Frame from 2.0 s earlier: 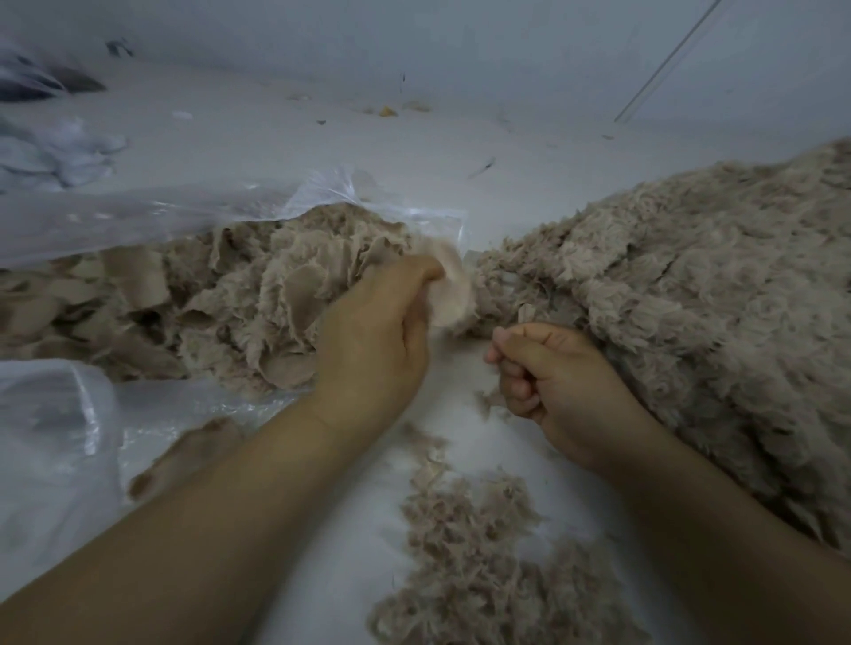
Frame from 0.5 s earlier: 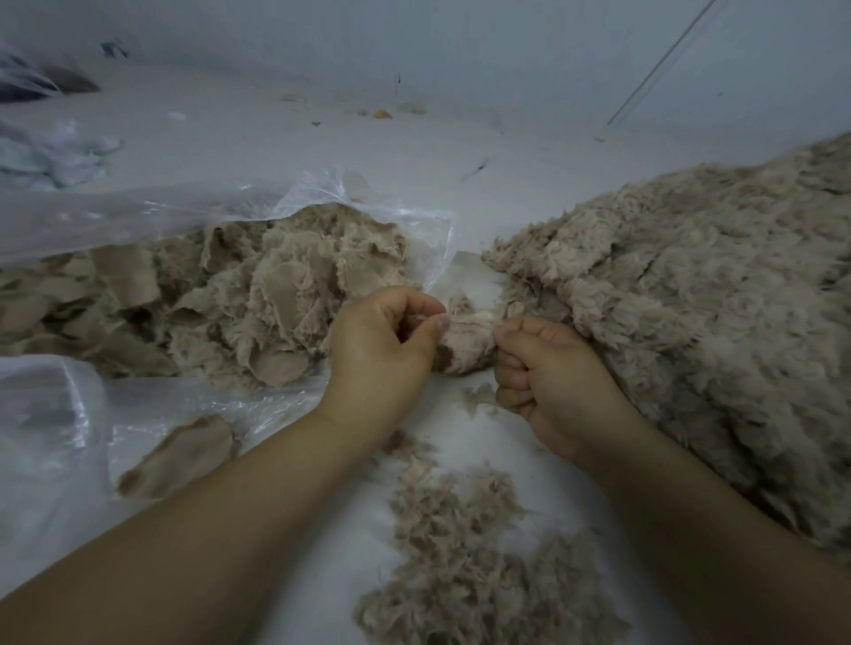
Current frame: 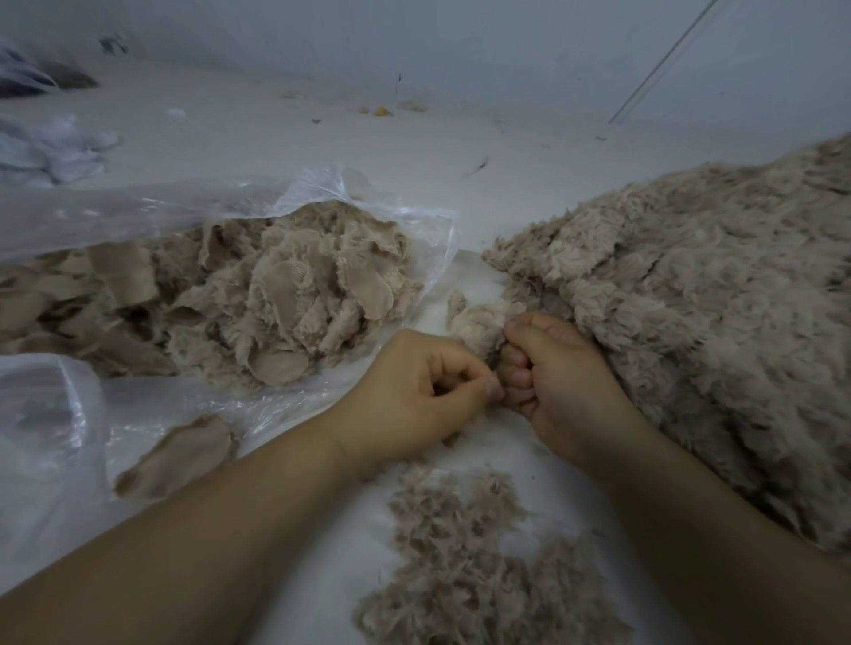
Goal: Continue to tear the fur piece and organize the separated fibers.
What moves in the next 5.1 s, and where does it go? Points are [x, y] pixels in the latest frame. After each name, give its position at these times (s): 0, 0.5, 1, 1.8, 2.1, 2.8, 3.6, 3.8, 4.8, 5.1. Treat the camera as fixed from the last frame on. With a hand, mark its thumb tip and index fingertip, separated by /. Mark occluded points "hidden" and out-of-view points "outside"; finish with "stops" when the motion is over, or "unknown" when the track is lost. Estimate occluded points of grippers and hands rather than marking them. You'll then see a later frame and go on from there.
small beige fur piece: [481, 328] [473, 348] [480, 339] [479, 344] [473, 329] [488, 337] [508, 326] [496, 337] [457, 323] [458, 319]
left hand: [483, 375]/[494, 393] [457, 337]/[454, 353] [467, 332]/[475, 314] [445, 367]/[430, 380] [433, 367]/[419, 377] [462, 349]/[450, 384] [474, 355]/[468, 360] [457, 361]/[475, 355] [428, 287]/[440, 316] [430, 288]/[435, 322]
right hand: [502, 330]/[513, 338] [486, 331]/[507, 352] [490, 329]/[495, 347] [497, 326]/[500, 329] [502, 315]/[506, 330] [511, 317]/[525, 327] [537, 305]/[556, 329] [514, 310]/[530, 334] [483, 326]/[499, 352] [485, 321]/[480, 331]

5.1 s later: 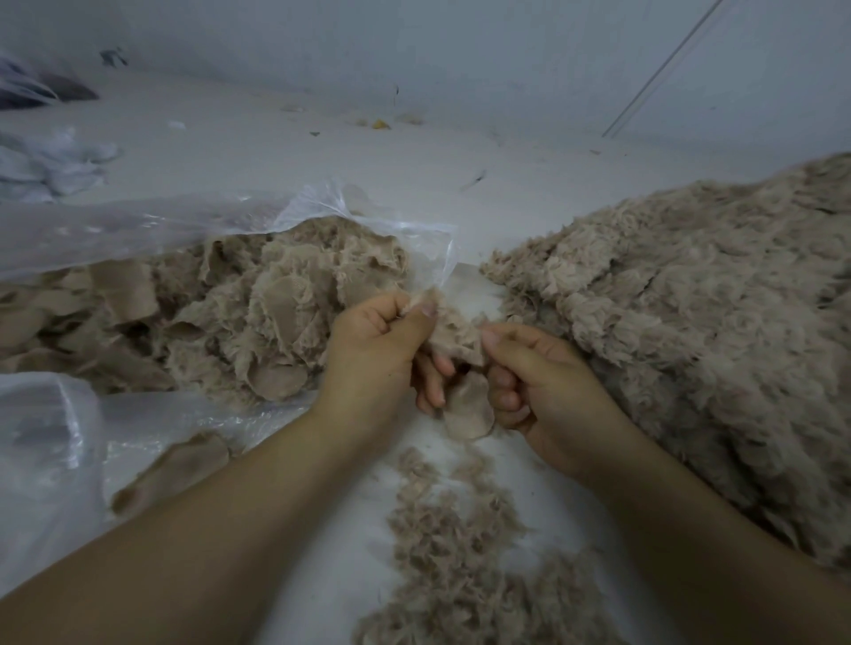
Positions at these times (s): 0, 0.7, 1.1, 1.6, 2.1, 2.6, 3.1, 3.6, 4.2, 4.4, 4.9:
small beige fur piece: hidden hidden hidden [434, 359] [434, 359] [434, 359] hidden hidden [456, 362] [478, 346] [464, 337]
heap of beige fur cutouts: [225, 311] [225, 311] [225, 311] [225, 311] [225, 312] [224, 313] [250, 326] [241, 321] stops
left hand: [429, 303]/[434, 337] [447, 332]/[434, 301] [438, 329]/[461, 320] [360, 338]/[357, 346] [367, 344]/[370, 337] [355, 336]/[367, 342] [370, 331]/[367, 335] [391, 336]/[401, 339] [457, 351]/[440, 355] [471, 328]/[468, 358] [441, 334]/[448, 330]
right hand: [483, 335]/[478, 346] [490, 327]/[479, 366] [494, 325]/[473, 363] [482, 344]/[469, 364] [478, 347]/[468, 365] [479, 347]/[468, 367] [478, 350]/[465, 368] [478, 347]/[464, 365] [479, 350]/[478, 350] [460, 352]/[463, 363] [480, 356]/[503, 375]

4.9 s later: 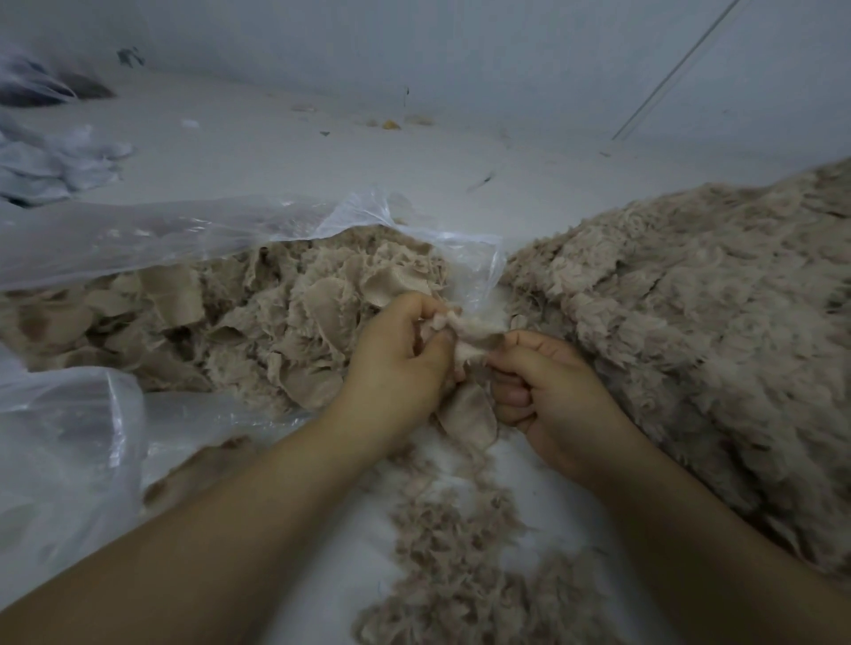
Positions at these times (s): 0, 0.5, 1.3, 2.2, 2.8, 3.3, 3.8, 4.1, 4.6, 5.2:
small beige fur piece: [468, 335] [470, 346] [485, 349] [393, 315] [340, 295] stops
oval beige fur piece: [467, 415] [467, 415] [467, 415] [467, 415] [467, 415] [467, 415] [467, 415] [479, 410] [467, 399] [489, 398]
left hand: [445, 332]/[453, 328] [463, 332]/[453, 319] [487, 350]/[466, 348] [320, 314]/[323, 321] [443, 359]/[439, 358] [461, 346]/[482, 340] [420, 360]/[430, 337] [465, 381]/[486, 347] [455, 326]/[477, 327] [439, 329]/[446, 381]
right hand: [484, 355]/[506, 374] [485, 339]/[499, 367] [493, 323]/[484, 364] [485, 341]/[465, 363] [491, 339]/[485, 359] [481, 340]/[462, 343] [478, 352]/[469, 352] [483, 356]/[483, 348] [470, 346]/[467, 354] [495, 339]/[488, 352]

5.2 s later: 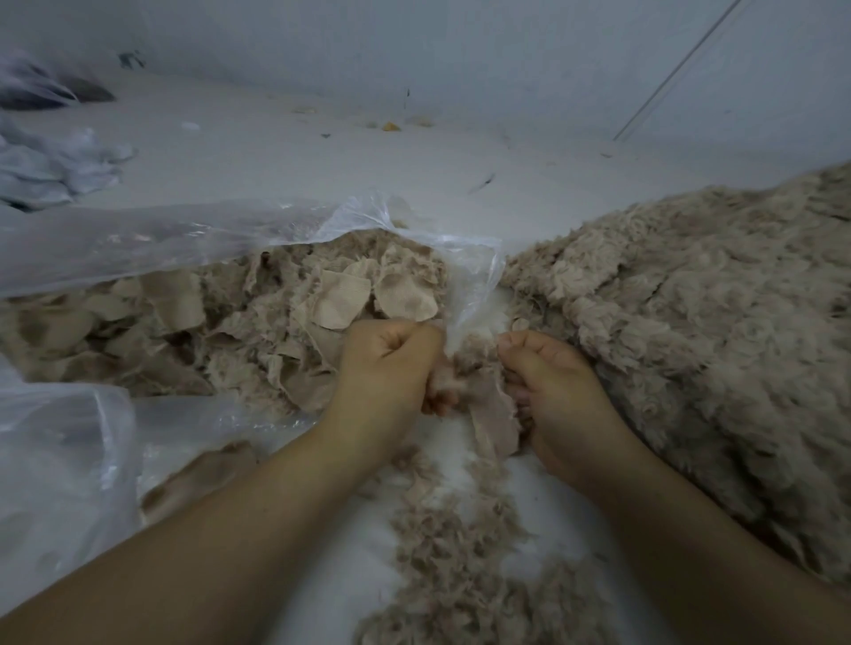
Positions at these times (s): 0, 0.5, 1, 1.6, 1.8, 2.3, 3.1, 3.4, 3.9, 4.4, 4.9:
oval beige fur piece: [491, 406] [492, 415] [456, 350] [451, 334] [437, 322] [423, 330] [414, 328] [400, 315] [378, 286] [349, 289] [320, 293]
oval beige fur piece: hidden hidden [483, 408] [482, 402] [486, 402] [501, 392] [512, 386] [520, 388] [491, 387] [484, 388] [483, 386]
left hand: [440, 334]/[447, 387] [460, 330]/[470, 348] [414, 300]/[427, 328] [437, 310]/[444, 336] [429, 307]/[439, 344] [415, 310]/[428, 352] [398, 312]/[425, 341] [381, 302]/[398, 338] [370, 263]/[369, 267] [309, 300]/[306, 292] [406, 326]/[398, 335]
right hand: [496, 342]/[489, 356] [465, 354]/[461, 364] [483, 356]/[486, 380] [488, 354]/[488, 371] [500, 361]/[498, 371] [517, 349]/[525, 357] [533, 351]/[546, 354] [548, 349]/[554, 358] [507, 357]/[521, 359] [501, 357]/[515, 357] [498, 355]/[503, 355]

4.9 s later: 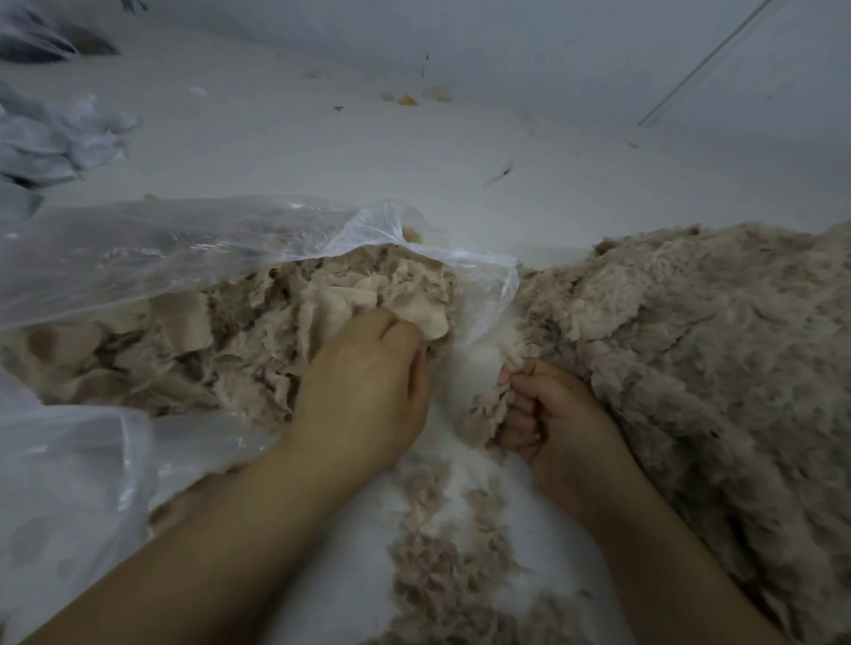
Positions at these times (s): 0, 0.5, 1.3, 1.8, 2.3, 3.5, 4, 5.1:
oval beige fur piece: [487, 414] [486, 406] [473, 378] [476, 399] [492, 394] hidden hidden hidden
heap of beige fur cutouts: [250, 340] [250, 340] [250, 340] [250, 340] [250, 340] [256, 336] [256, 336] [215, 323]
left hand: [413, 354]/[405, 361] [491, 401]/[487, 401] [451, 363]/[453, 375] [454, 357]/[461, 391] [492, 392]/[471, 394] [411, 383]/[412, 345] [417, 398]/[449, 350] [359, 335]/[390, 322]
right hand: [504, 379]/[509, 388] [502, 365]/[509, 394] [509, 367]/[490, 418] [490, 383]/[494, 407] [498, 365]/[471, 398] [468, 389]/[459, 336] [468, 386]/[464, 338] [508, 371]/[485, 339]

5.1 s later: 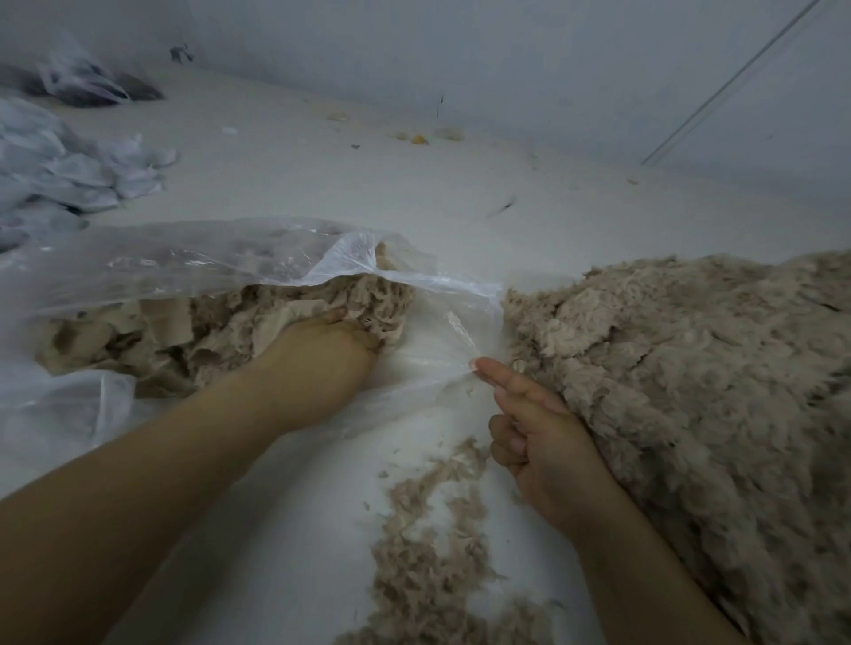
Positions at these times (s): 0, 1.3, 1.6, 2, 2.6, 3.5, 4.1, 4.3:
oval beige fur piece: hidden [308, 341] [290, 331] [302, 345] stops
heap of beige fur cutouts: [229, 335] [251, 338] stops
pile of beige fur scraps: [436, 590] [436, 590] [436, 590] [436, 590] [436, 590] [436, 590] [436, 590] [445, 622]
left hand: [358, 351]/[388, 340] [450, 390]/[451, 392] [359, 374]/[367, 368] [400, 394]/[413, 389] [511, 377]/[514, 359] [483, 349]/[504, 330] [447, 413]/[482, 399] [444, 469]/[488, 455]
right hand: [493, 387]/[473, 358] [470, 407]/[449, 368] [480, 400]/[456, 369] [479, 398]/[458, 371] [479, 395]/[460, 398] [512, 357]/[491, 375] [540, 351]/[500, 335] [545, 352]/[501, 339]

